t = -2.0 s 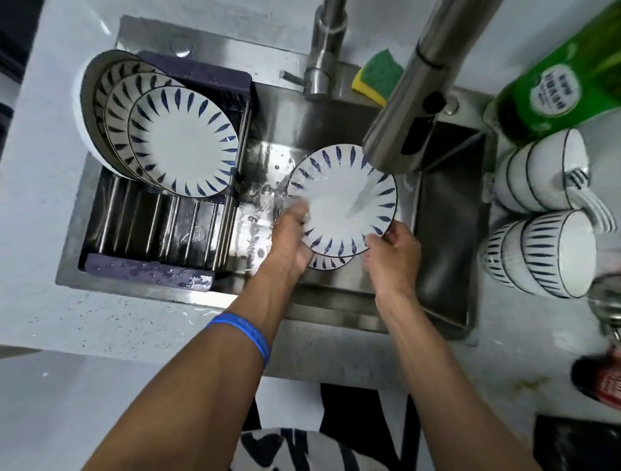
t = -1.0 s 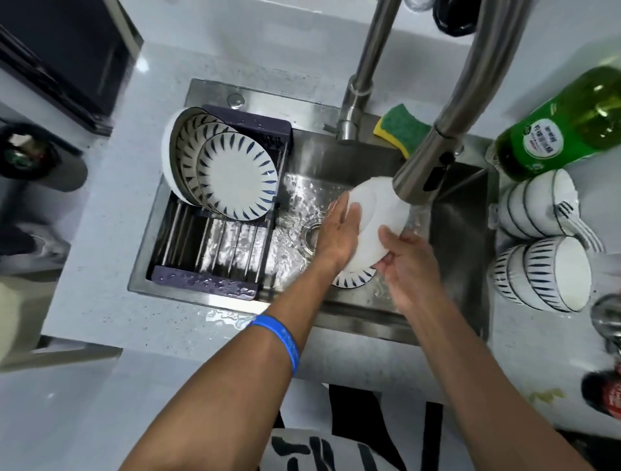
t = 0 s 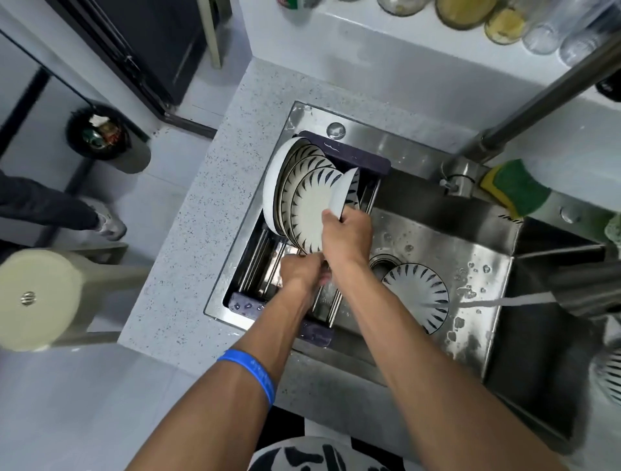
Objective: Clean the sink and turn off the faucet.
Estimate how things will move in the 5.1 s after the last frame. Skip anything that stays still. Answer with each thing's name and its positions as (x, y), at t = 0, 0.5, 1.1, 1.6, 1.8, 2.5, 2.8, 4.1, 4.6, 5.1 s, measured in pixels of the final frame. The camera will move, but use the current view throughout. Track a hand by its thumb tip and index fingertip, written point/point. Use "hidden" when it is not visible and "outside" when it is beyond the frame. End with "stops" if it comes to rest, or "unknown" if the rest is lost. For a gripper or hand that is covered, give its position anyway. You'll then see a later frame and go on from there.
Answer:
white plate with blue petal rim: (343, 197) (331, 182) (329, 196) (318, 198) stops
white plate with blue petal rim: (414, 298) (414, 298) (414, 298) (414, 298) (403, 296) (425, 277) (462, 271) (471, 284) (474, 283) (496, 278)
left hand: (319, 256)/(316, 260) (297, 239)/(304, 250) (300, 258)/(306, 253) (473, 285)/(480, 293) (473, 287)/(489, 300) (382, 304)/(386, 296) (400, 289)/(417, 290) (431, 291)/(413, 286) (448, 274)/(426, 258) (521, 293)/(498, 260)
right hand: (328, 212)/(326, 227) (313, 193)/(320, 207) (297, 188)/(289, 198) (441, 311)/(435, 311) (430, 326)/(430, 329) (453, 303)/(455, 298) (496, 321)/(493, 299) (522, 317)/(533, 286) (504, 322)/(515, 292) (514, 299)/(516, 296)

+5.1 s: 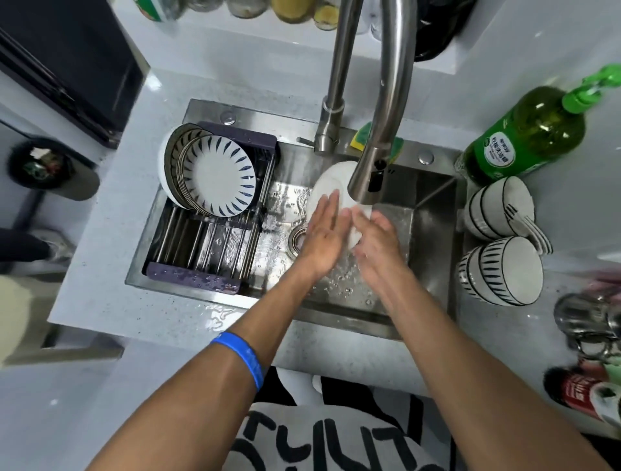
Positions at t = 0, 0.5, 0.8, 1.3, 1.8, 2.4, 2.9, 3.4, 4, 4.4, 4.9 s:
white plate with blue petal rim: (338, 202) (295, 224) (224, 172) (221, 169) (223, 176) stops
blue-striped small bowl: (512, 271) (512, 271) (512, 271) (512, 271) (512, 271) (512, 271) (495, 271) (347, 260) (351, 262) (349, 237) (355, 222)
white bowl with dark rim: (475, 273) (475, 273) (475, 273) (475, 273) (475, 273) (475, 273) (484, 297) (345, 281) (343, 273) (341, 267) (341, 267)
blue-striped small bowl: (465, 274) (465, 274) (465, 274) (465, 274) (465, 274) (465, 274) (473, 303) (342, 287) hidden hidden hidden
left hand: (349, 206)/(343, 190) (268, 193)/(282, 203) (185, 201)/(208, 202) (178, 209)/(202, 214) (265, 205)/(275, 199) (403, 228)/(418, 234) (482, 269)/(481, 238) (326, 268)/(336, 249) (332, 266)/(333, 257) (332, 242)/(339, 233) (341, 200)/(356, 214)
right hand: (351, 215)/(350, 211) (299, 213)/(297, 206) (213, 171)/(207, 170) (189, 165)/(201, 167) (319, 191)/(304, 186) (538, 284)/(545, 273) (489, 299)/(497, 282) (357, 276)/(357, 266) (367, 272)/(377, 255) (364, 254)/(370, 231) (339, 247)/(342, 244)

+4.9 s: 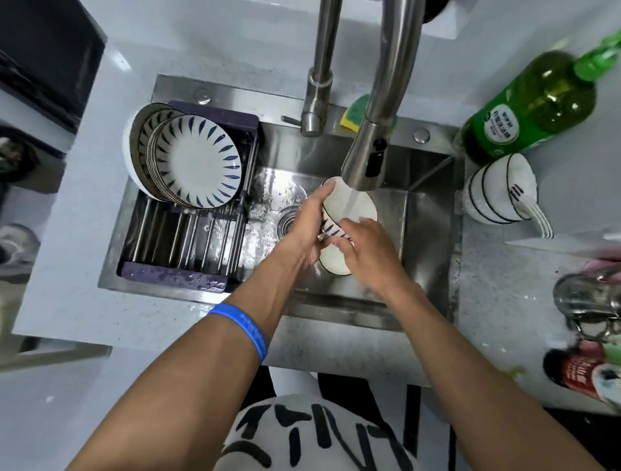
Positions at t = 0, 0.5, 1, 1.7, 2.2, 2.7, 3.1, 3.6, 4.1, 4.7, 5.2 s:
blue-striped small bowl: (347, 209) (329, 218) (202, 218) (175, 229) (166, 234) (166, 234) (166, 234) (166, 234) (168, 225) (169, 229) (176, 230)
white bowl with dark rim: (337, 256) (337, 256) (337, 256) (337, 256) (342, 252) (347, 243) (350, 213) (298, 232) (190, 233) (195, 232) (196, 239)
left hand: (332, 186)/(349, 201) (328, 195)/(322, 184) (212, 237)/(183, 200) (175, 236)/(153, 211) (302, 249)/(309, 240) (311, 247)/(317, 243) (362, 194)/(348, 196) (285, 197)/(294, 209) (170, 232)/(149, 218) (186, 246)/(152, 213) (187, 247)/(170, 215)
right hand: (332, 238)/(335, 234) (332, 205)/(322, 203) (189, 223)/(186, 213) (253, 250)/(245, 250) (351, 283)/(342, 271) (345, 266)/(341, 264) (343, 235)/(335, 222) (294, 221)/(290, 218) (186, 234)/(191, 230) (191, 235)/(193, 237) (201, 233)/(201, 237)

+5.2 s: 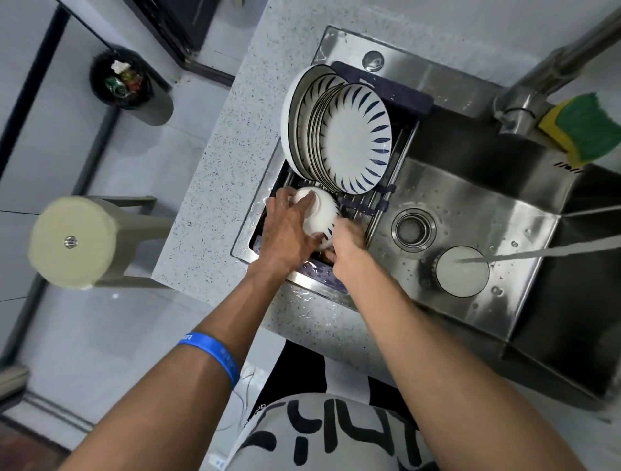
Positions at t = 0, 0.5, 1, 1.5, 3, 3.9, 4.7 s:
blue-striped small bowl: (315, 214) (336, 229) stops
white bowl with dark rim: (328, 225) (341, 234) (341, 234) (341, 234) hidden hidden hidden
blue-striped small bowl: (462, 271) (462, 271) (465, 258) (512, 256) (320, 209) (313, 222) (313, 222)
left hand: (320, 234)/(307, 194) (451, 248)/(460, 245) (443, 257)/(458, 258) (523, 241)/(495, 228) (337, 226)/(300, 181) (526, 242)/(535, 242) (564, 252)/(573, 253)
right hand: (335, 220)/(330, 223) (458, 268)/(449, 264) (464, 282)/(451, 271) (494, 284)/(493, 281) (460, 264)/(447, 259) (584, 252)/(565, 244) outside

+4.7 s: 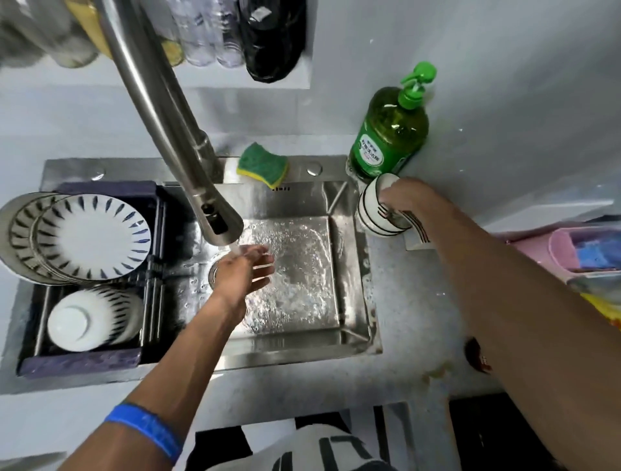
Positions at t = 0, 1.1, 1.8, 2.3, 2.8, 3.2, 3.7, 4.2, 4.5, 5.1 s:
bunch of white ceramic spoons: (406, 216) (371, 182) (236, 254) (157, 249) (135, 238) (138, 240) (141, 246) stops
white bowl with dark rim: (389, 201) (389, 201) (389, 201) (389, 201) (389, 201) (389, 201) (389, 201) (397, 193) (303, 226) (244, 254)
left hand: (257, 252)/(269, 249) (248, 245)/(257, 241) (221, 222)/(216, 211) (163, 247)/(174, 257) (115, 255)/(122, 251) (127, 249)/(132, 240) (248, 226)/(255, 233) (249, 250)/(257, 244) (235, 254)/(245, 246) (268, 234)/(262, 234)
right hand: (381, 198)/(388, 201) (368, 209)/(370, 166) (217, 252)/(220, 241) (154, 285)/(143, 249) (128, 258)/(137, 236) (150, 234)/(156, 233) (297, 222)/(295, 216) (389, 208)/(391, 216) (306, 261)/(309, 264) (246, 265)/(235, 261)

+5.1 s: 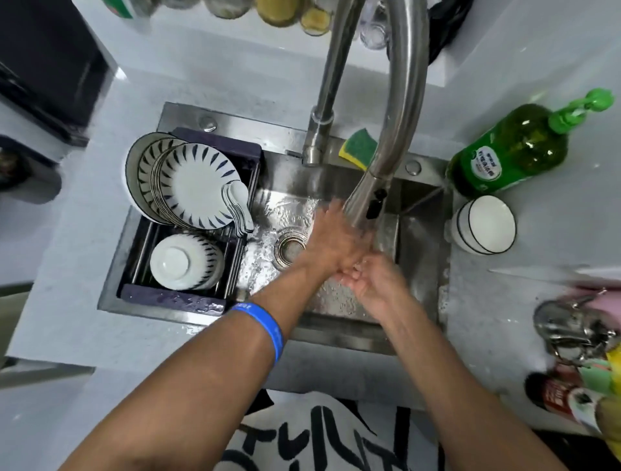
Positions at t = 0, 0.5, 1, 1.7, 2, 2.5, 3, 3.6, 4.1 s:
white bowl with dark rim: (351, 238) (318, 233) (169, 258) (188, 261) stops
white bowl with dark rim: (488, 224) (488, 224) (488, 224) (488, 224) (494, 222) (497, 220) (399, 229) (362, 245) (331, 230)
left hand: (375, 224)/(362, 222) (340, 230)/(302, 207) (203, 266)/(161, 234) (311, 235)/(310, 227) (370, 230)/(376, 225) (346, 245)/(354, 239) (331, 239)/(343, 238) (377, 229)/(358, 241) (316, 228)/(316, 218)
right hand: (352, 249)/(344, 243) (323, 245)/(311, 243) (321, 252)/(311, 252) (408, 226)/(406, 219) (471, 236)/(470, 241) (484, 235)/(479, 241) (386, 263)/(387, 265) (364, 252)/(351, 247) (326, 262)/(331, 265)

